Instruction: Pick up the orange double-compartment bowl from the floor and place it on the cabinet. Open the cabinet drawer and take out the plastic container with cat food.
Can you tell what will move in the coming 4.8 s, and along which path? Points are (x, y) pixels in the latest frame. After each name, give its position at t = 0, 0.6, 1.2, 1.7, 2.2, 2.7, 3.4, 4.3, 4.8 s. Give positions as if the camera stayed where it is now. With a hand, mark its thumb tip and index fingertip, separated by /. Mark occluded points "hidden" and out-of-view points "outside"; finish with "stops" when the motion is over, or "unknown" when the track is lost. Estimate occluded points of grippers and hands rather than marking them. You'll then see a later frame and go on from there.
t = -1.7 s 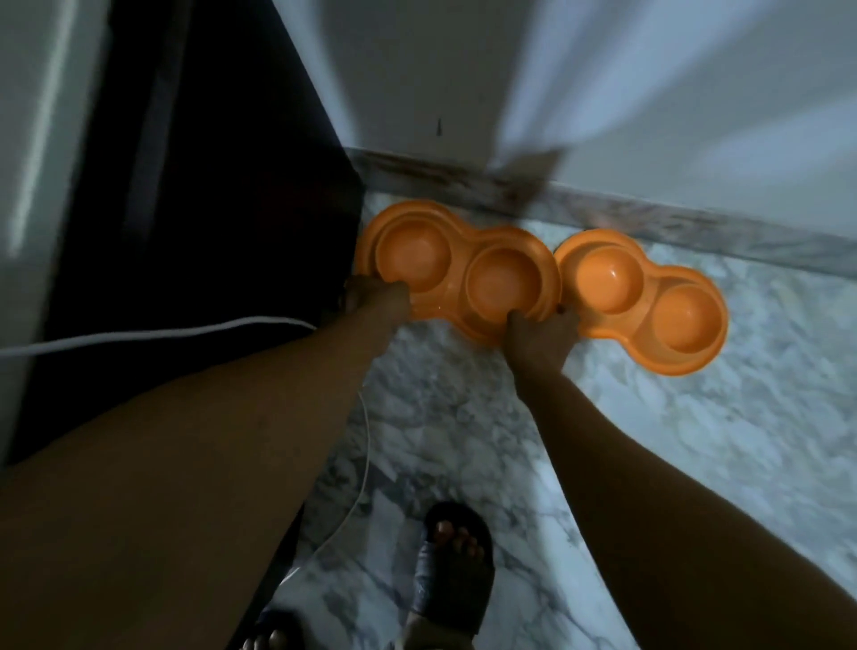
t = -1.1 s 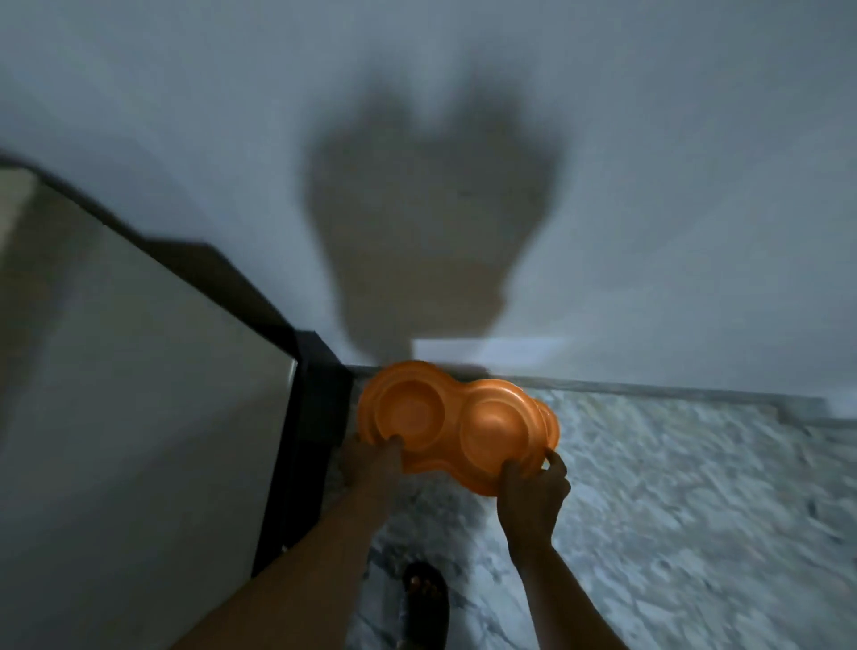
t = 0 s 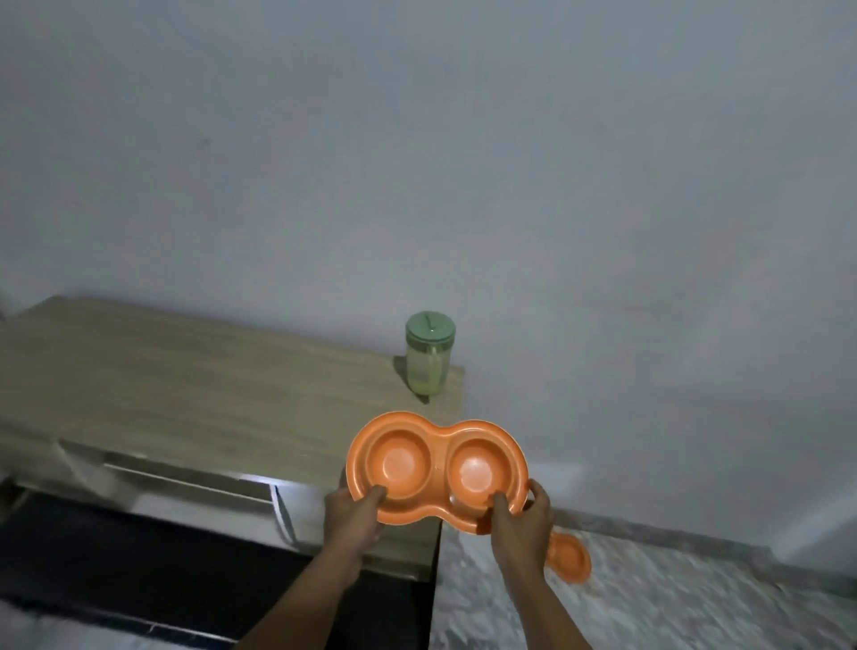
orange double-compartment pet bowl: (438, 472) (334, 415) (321, 425) stops
wooden cabinet door: (368, 543) (368, 543) (368, 543) (368, 543) (382, 545) (377, 537) (362, 530) (345, 528) (353, 584)
left hand: (385, 490)/(384, 490) (285, 418)/(279, 418) (269, 415)/(257, 430) (253, 440)/(241, 413) (253, 446)/(240, 401) (249, 450)/(240, 402) stops
right hand: (495, 491)/(523, 479) (371, 422)/(401, 417) (352, 435)/(364, 441) (344, 462)/(373, 501) (340, 471)/(326, 486) (338, 476)/(326, 477) (337, 475)/(320, 470) (297, 489)/(323, 510) (362, 549)/(381, 549)

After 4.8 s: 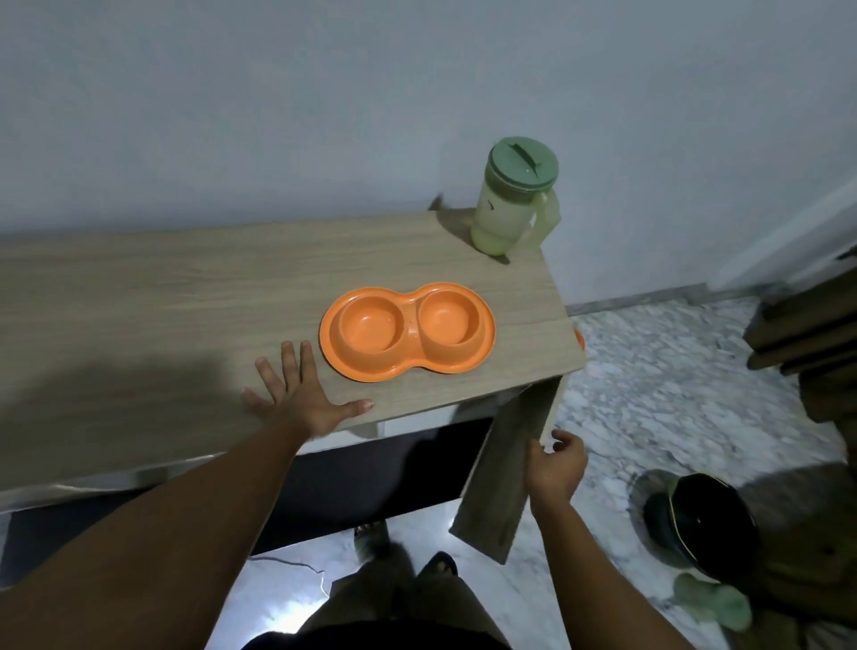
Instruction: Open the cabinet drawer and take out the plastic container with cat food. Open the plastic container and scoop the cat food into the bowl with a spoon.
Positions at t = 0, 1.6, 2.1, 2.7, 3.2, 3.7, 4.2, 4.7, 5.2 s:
wooden cabinet door: (513, 462) (585, 418) stops
clear plastic cat food container: hidden hidden hidden (467, 441) (384, 517) (281, 388) (354, 245) (382, 256) (382, 265)
clear container lid with blue label: hidden hidden hidden (462, 431) (374, 508) (273, 373) (353, 232) (384, 247) (383, 254)

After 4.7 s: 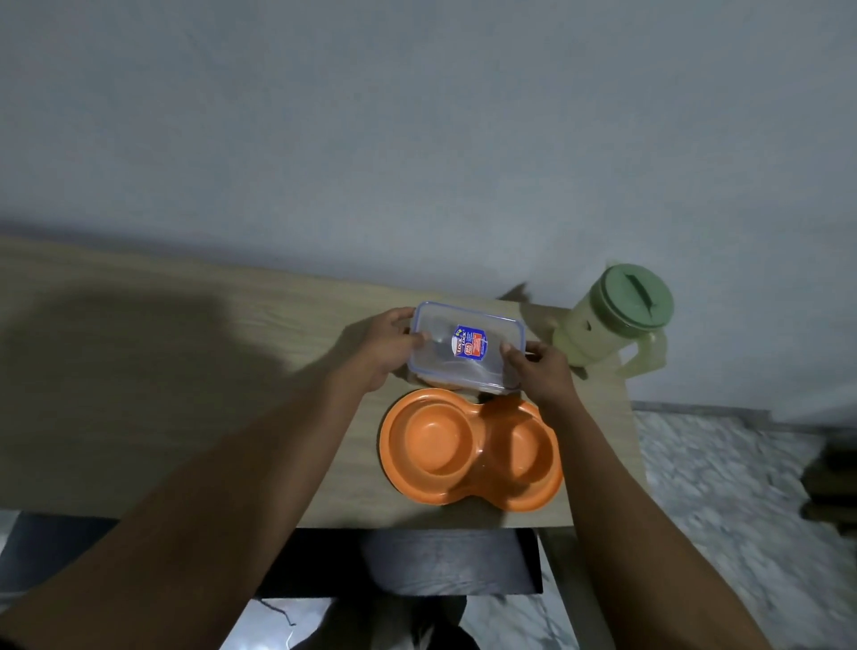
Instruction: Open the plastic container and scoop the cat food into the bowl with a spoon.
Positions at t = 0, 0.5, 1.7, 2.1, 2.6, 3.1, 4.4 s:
clear plastic cat food container: (465, 355) (463, 365) (477, 367) (479, 367) (476, 368) (476, 367) (461, 371)
clear container lid with blue label: (467, 344) (466, 351) (461, 352) (462, 352) (460, 352) (459, 351) (455, 329)
left hand: (426, 337)/(418, 314) (424, 345)/(420, 329) (444, 360)/(396, 354) (443, 361)/(412, 355) (447, 367)/(438, 374) (446, 358)/(427, 373) (404, 326)/(392, 332)
right hand: (504, 346)/(506, 350) (497, 352)/(517, 354) (451, 352)/(457, 335) (450, 352)/(457, 335) (450, 351)/(455, 334) (448, 351)/(456, 337) (489, 329)/(526, 317)

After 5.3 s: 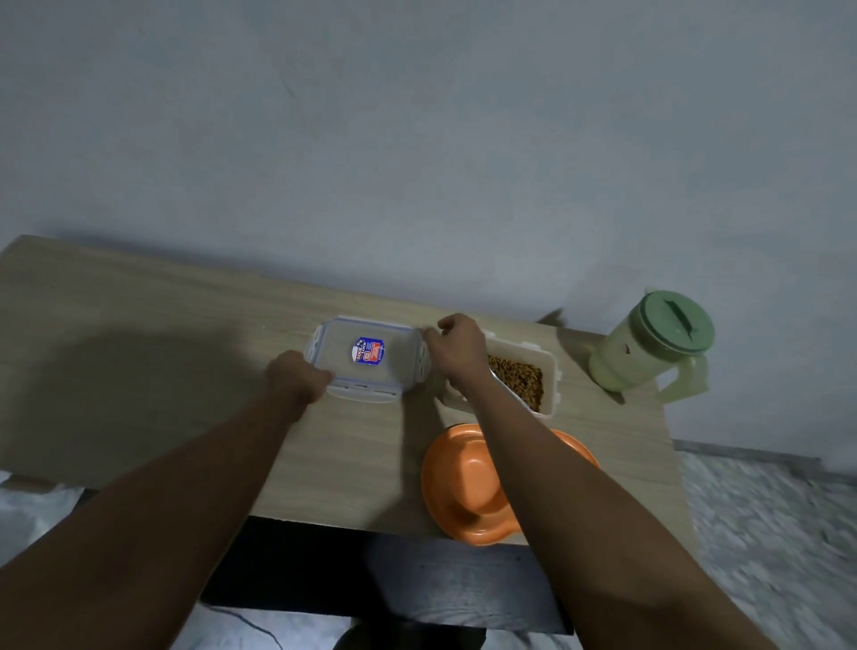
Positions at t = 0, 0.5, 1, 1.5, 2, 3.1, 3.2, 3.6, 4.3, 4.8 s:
clear plastic cat food container: (509, 378) (505, 375) (523, 378) (522, 380) (522, 382) (533, 389) (532, 390) (533, 389) (528, 382) (529, 382)
metal spoon: (506, 386) (488, 366) (508, 352) (498, 363) (508, 387) (550, 427) (542, 451) (541, 432) (533, 399) (533, 400)
left hand: (334, 375)/(303, 371) (481, 406)/(466, 322) (493, 411)/(469, 327) stops
right hand: (428, 325)/(439, 324) (508, 377)/(508, 378) (533, 355)/(525, 356) (529, 372)/(510, 366) (521, 382)/(507, 384) (570, 425)/(556, 425) (563, 452)/(543, 447) (567, 447)/(545, 426) (558, 408)/(543, 406) (553, 400)/(541, 399)

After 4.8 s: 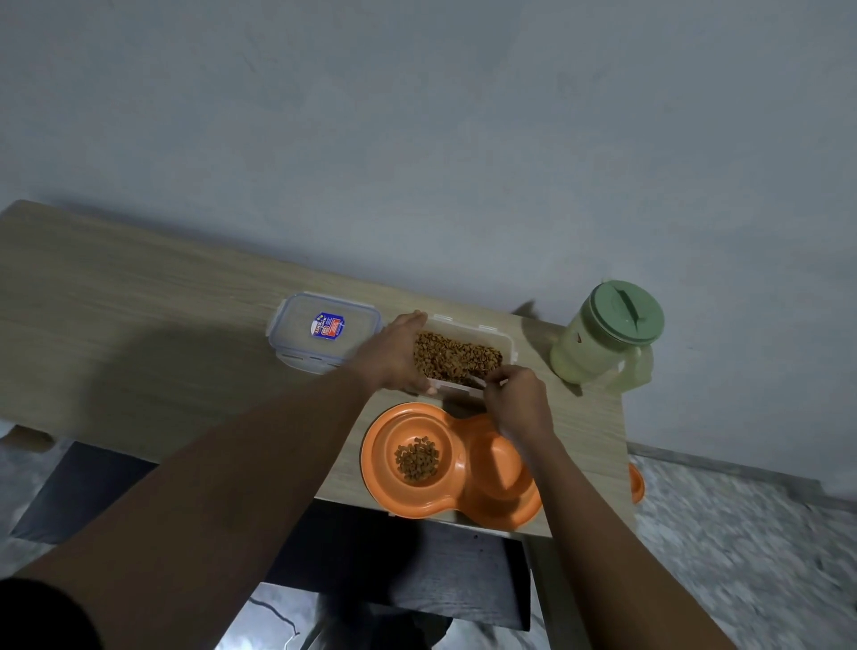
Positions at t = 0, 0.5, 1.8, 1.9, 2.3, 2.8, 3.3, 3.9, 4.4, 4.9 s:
metal spoon: (471, 378) (482, 383) (475, 362) (469, 366) (465, 380) (474, 375) (486, 375) (458, 435) (519, 351) (505, 327)
right hand: (495, 381)/(485, 380) (503, 387)/(497, 392) (496, 375)/(493, 376) (491, 376)/(486, 378) (481, 377)/(474, 387) (496, 372)/(488, 377) (512, 378)/(503, 382) (489, 469)/(481, 458) (539, 382)/(527, 390) (520, 352)/(508, 363)

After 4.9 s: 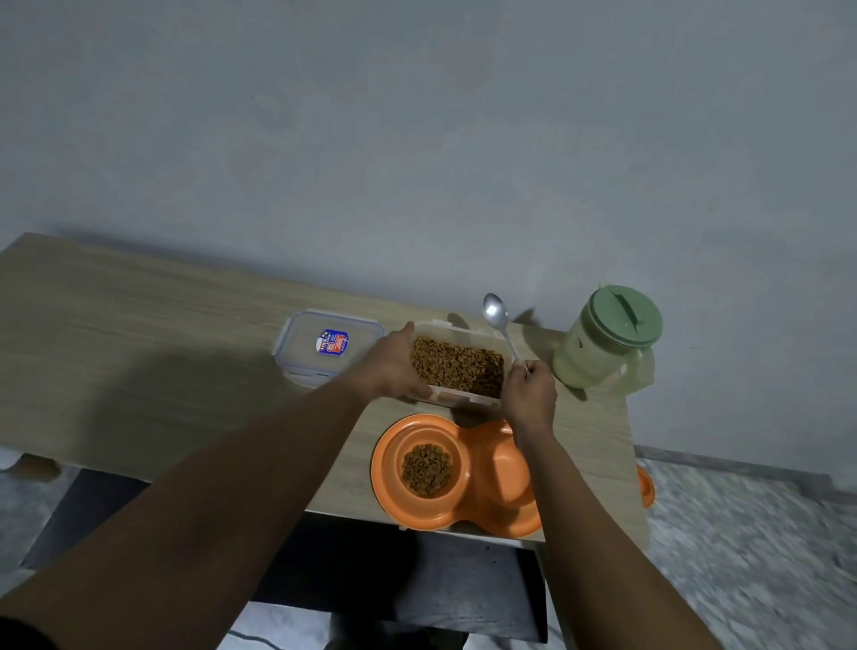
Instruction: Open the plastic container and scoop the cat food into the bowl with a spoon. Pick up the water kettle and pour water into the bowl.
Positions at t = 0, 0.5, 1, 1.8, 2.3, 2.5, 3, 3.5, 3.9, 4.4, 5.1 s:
clear plastic cat food container: (458, 365) (366, 333) (334, 329) stops
metal spoon: (506, 335) (413, 300) (381, 297) (396, 355) (392, 351) (394, 356) stops
green lidded water pitcher: (607, 338) (607, 338) (607, 338) (607, 338) (607, 338) (607, 338) (607, 338) (607, 338) (606, 337) (617, 386) (609, 486)
left hand: (431, 401)/(419, 327) (336, 360)/(313, 291) (302, 352)/(281, 288) (317, 351)/(285, 296) (320, 350)/(287, 297) (318, 348)/(290, 300) (322, 369)/(284, 340) (417, 535)/(394, 432) (435, 524)/(404, 432) (449, 520)/(410, 425) (431, 511)/(388, 407)
right hand: (523, 359)/(511, 370) (424, 325)/(416, 336) (390, 318)/(383, 326) (403, 387)/(397, 363) (367, 394)/(388, 367) (369, 402)/(390, 376) (423, 387)/(441, 358) (618, 379)/(646, 394) (649, 347)/(621, 364) (670, 378)/(658, 417) (614, 454)/(654, 508)

